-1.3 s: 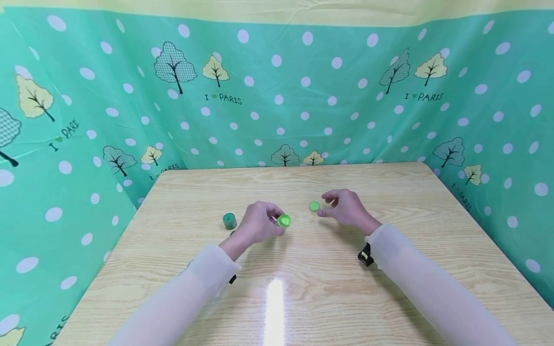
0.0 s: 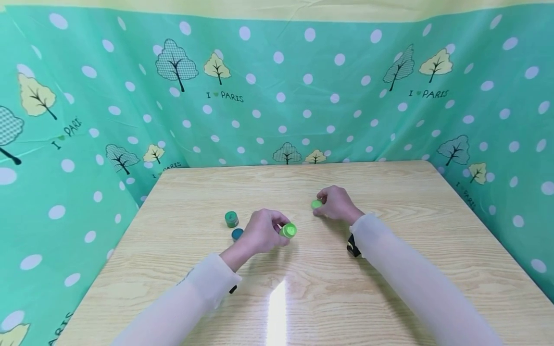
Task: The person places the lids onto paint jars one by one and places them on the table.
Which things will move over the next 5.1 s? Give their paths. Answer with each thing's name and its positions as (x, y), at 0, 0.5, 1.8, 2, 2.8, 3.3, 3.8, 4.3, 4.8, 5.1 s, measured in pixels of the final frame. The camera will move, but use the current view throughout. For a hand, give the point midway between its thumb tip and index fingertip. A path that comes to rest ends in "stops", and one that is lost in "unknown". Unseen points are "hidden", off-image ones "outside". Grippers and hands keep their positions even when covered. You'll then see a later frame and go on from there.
light green jar lid: (317, 204) (316, 204) (316, 213) (316, 215) (316, 221) (314, 226) (312, 227) (309, 229) (304, 233) (301, 233)
right hand: (313, 205) (312, 206) (312, 216) (313, 219) (312, 226) (309, 229) (307, 231) (304, 233) (300, 237) (298, 238)

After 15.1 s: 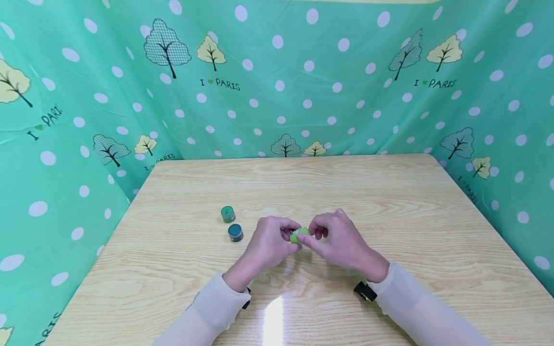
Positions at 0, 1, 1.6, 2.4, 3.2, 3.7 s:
light green paint jar: (294, 236) (295, 235) (295, 235) (293, 234) (285, 229) (277, 232)
light green jar lid: (304, 232) (304, 233) (304, 233) (301, 232) (291, 226) (279, 229)
left hand: (300, 241) (300, 240) (300, 240) (298, 240) (288, 233) (277, 236)

